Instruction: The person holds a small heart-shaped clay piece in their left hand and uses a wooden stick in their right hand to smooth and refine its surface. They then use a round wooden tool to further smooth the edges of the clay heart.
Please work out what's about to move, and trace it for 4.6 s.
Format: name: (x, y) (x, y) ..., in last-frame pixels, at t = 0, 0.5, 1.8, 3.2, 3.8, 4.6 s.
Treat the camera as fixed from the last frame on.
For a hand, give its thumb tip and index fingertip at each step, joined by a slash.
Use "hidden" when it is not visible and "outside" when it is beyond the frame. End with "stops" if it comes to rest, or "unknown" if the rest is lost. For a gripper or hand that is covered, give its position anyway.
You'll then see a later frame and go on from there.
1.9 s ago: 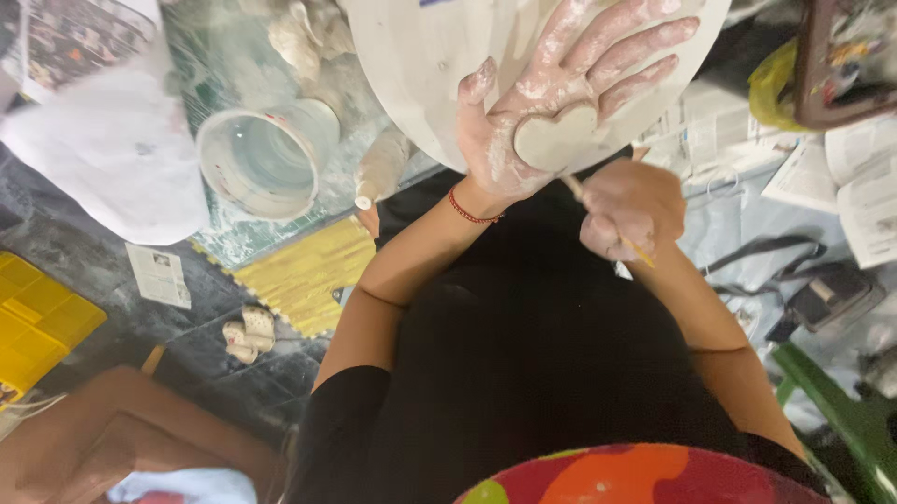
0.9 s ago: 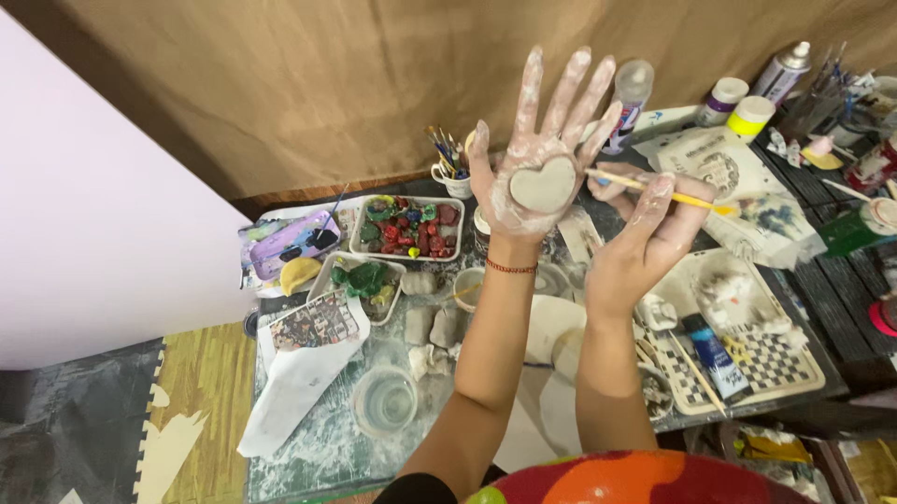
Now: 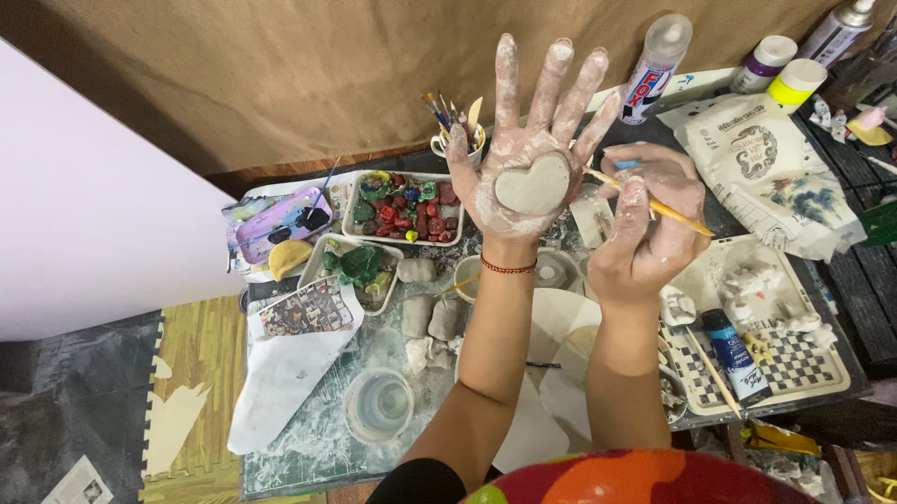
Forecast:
heart-shaped clay piece: (533, 186) (540, 191) (529, 223) (518, 222) (512, 225) (525, 226)
yellow sculpting stick: (650, 203) (628, 208) (667, 225) (632, 248) (631, 250) (626, 258)
left hand: (447, 128)/(507, 33) (458, 128)/(523, 49) (455, 144)/(507, 63) (420, 146)/(472, 55) (415, 151)/(455, 72) (430, 154)/(475, 75)
right hand: (636, 179)/(634, 178) (614, 183)/(615, 180) (655, 219)/(671, 210) (601, 245)/(625, 232) (603, 245)/(621, 232) (594, 251)/(608, 242)

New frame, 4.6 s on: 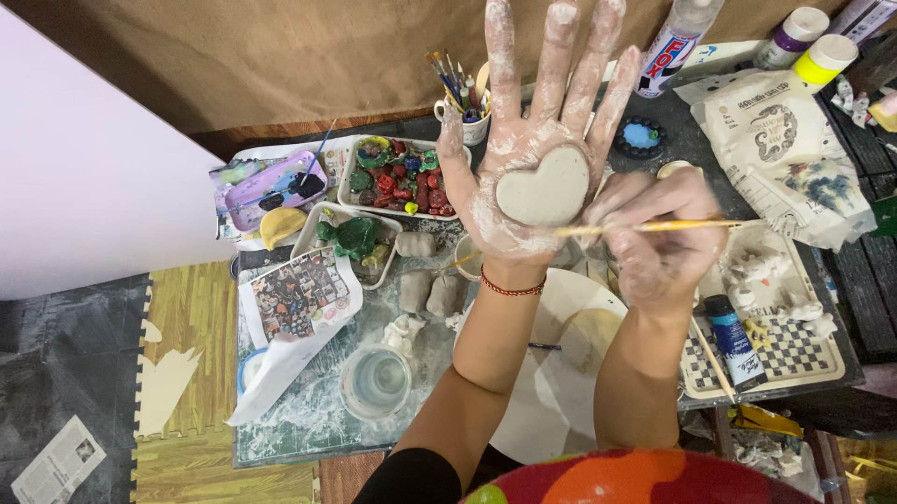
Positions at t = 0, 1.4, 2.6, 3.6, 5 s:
yellow sculpting stick: (656, 227) (669, 215) (643, 232) (647, 232) (640, 209)
left hand: (439, 97)/outside (441, 92)/outside (434, 92)/outside stops
right hand: (621, 218)/(634, 209) (644, 198)/(659, 199) (628, 228)/(641, 212) (630, 218)/(646, 209) (620, 208)/(635, 206)

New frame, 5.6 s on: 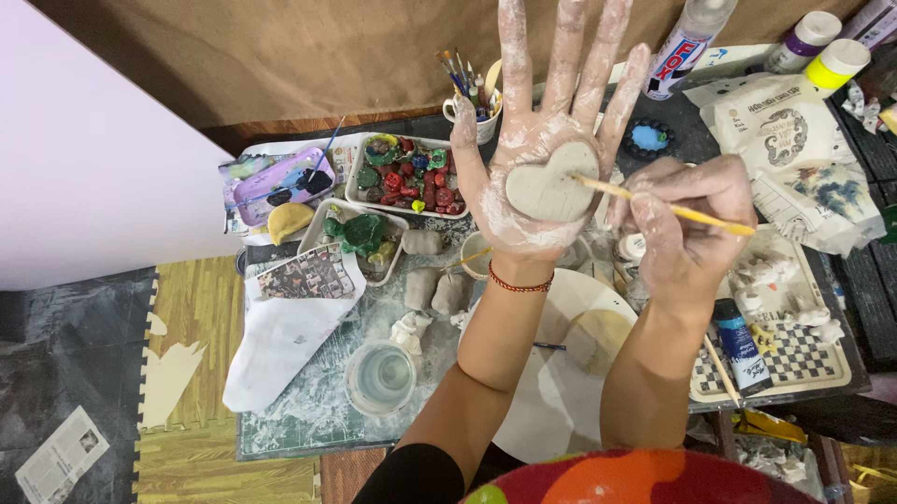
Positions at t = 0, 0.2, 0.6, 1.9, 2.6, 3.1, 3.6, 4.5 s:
heart-shaped clay piece: (552, 185) (553, 180) (553, 180) (563, 186) (577, 171) (683, 256) (745, 306) (600, 360)
yellow sculpting stick: (662, 204) (645, 231) (675, 210) (681, 227) (679, 224) (877, 371) (717, 405) (695, 408)
left hand: (454, 93)/outside (457, 86)/outside (457, 85)/outside (470, 86)/outside (489, 79)/outside unknown
right hand: (636, 201)/(657, 204) (630, 214)/(650, 213) (650, 201)/(671, 201) (643, 216)/(663, 215) (657, 215)/(676, 220) (876, 346)/(873, 366) (712, 388)/(717, 392) (697, 401)/(701, 403)

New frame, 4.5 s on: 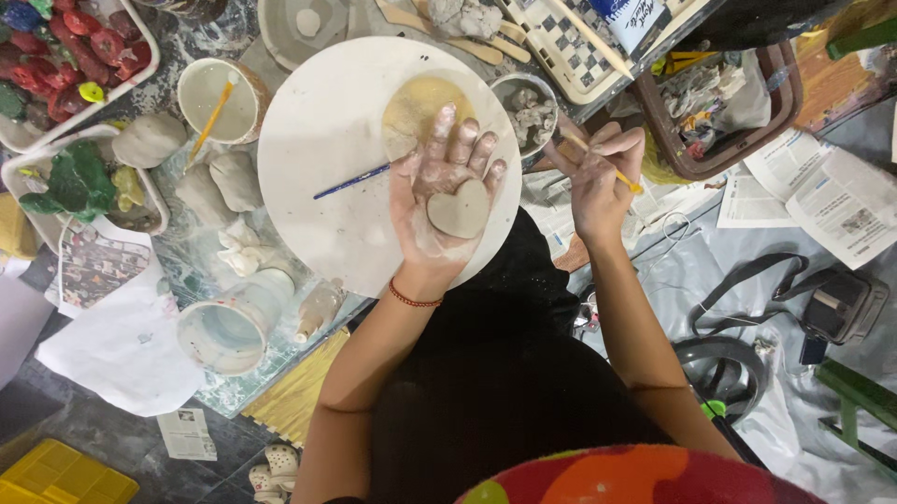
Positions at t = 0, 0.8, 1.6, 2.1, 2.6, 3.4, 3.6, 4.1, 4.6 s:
heart-shaped clay piece: (458, 210) (443, 224) (470, 227) (446, 232) (452, 235) (430, 248) (426, 256) (455, 268) (475, 269)
yellow sculpting stick: (601, 161) (602, 152) (612, 206) (528, 207) (584, 228) (585, 207) (583, 210) (547, 232) (548, 249)
left hand: (410, 153)/(449, 109) (395, 170)/(432, 129) (368, 152)/(458, 81) (331, 175)/(387, 94) (378, 180)/(455, 115) (359, 189)/(438, 120) (361, 204)/(439, 133) (419, 253)/(469, 178) (441, 226)/(508, 211)
right hand: (600, 151)/(605, 149) (601, 140)/(605, 153) (553, 213)/(576, 199) (466, 237)/(516, 222) (482, 271)/(537, 248) (599, 253)/(557, 212) (612, 225)/(580, 194) (537, 228)/(558, 218) (534, 242)/(546, 236)

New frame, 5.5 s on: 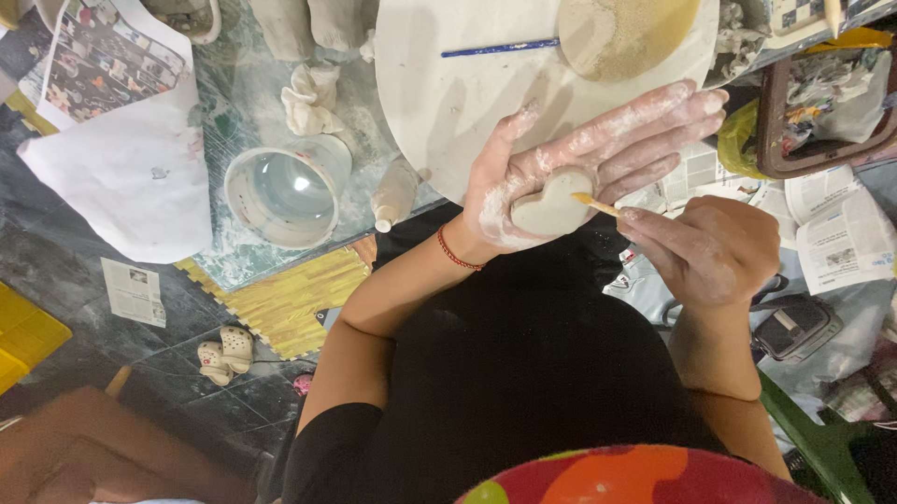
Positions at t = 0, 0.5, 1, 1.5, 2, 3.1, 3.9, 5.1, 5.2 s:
heart-shaped clay piece: (554, 204) (547, 188) (547, 182) (551, 178) (556, 187) (550, 185) (552, 185) (553, 173) (550, 173)
yellow sculpting stick: (638, 220) (646, 212) (619, 233) (640, 218) (643, 187) (619, 227) (606, 240) (572, 240) (604, 232)
left hand: (531, 89)/(680, 102) (504, 79)/(624, 76) (513, 68)/(660, 62) (504, 80)/(641, 72) (526, 88)/(668, 82) (513, 58)/(649, 60) (513, 55)/(643, 56) (526, 59)/(669, 57) (521, 54)/(663, 51)
right hand: (613, 224)/(640, 213) (628, 214)/(646, 201) (597, 239)/(619, 224) (616, 218)/(643, 206) (626, 190)/(653, 180) (597, 235)/(616, 220) (593, 248)/(606, 229) (564, 239)/(578, 228) (578, 225)/(589, 214)

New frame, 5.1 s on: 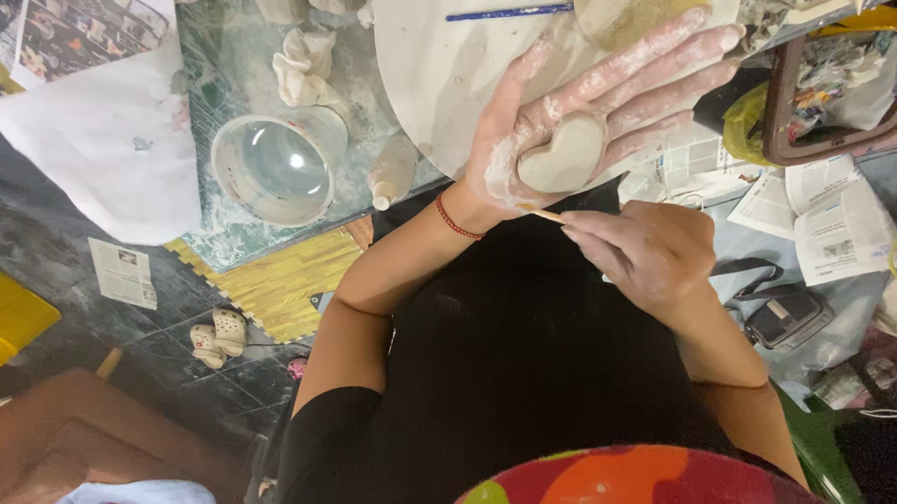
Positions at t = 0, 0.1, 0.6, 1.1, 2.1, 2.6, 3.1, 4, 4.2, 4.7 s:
heart-shaped clay piece: (563, 155) (561, 155) (558, 148) (561, 146) (570, 154) (570, 154) (585, 160) (585, 149) stops
yellow sculpting stick: (582, 227) (616, 218) (615, 210) (593, 227) (618, 202) (638, 200) (752, 99) (733, 97) (757, 101) (691, 150)
left hand: (538, 31)/(693, 30) (534, 26)/(687, 24) outside (527, 32)/(663, 10) (525, 36)/(643, 27) (546, 51)/(656, 43) (566, 69)/(670, 56) (546, 57)/(654, 45) (535, 53)/(652, 31) (514, 15)/outside
right hand: (572, 225)/(588, 214) (588, 211)/(600, 199) (600, 210)/(609, 195) (585, 221)/(594, 209) (597, 194)/(607, 183) (647, 188)/(642, 191) (750, 110)/(757, 91) (736, 110)/(739, 97) (773, 114)/(762, 104) (714, 149)/(691, 137)

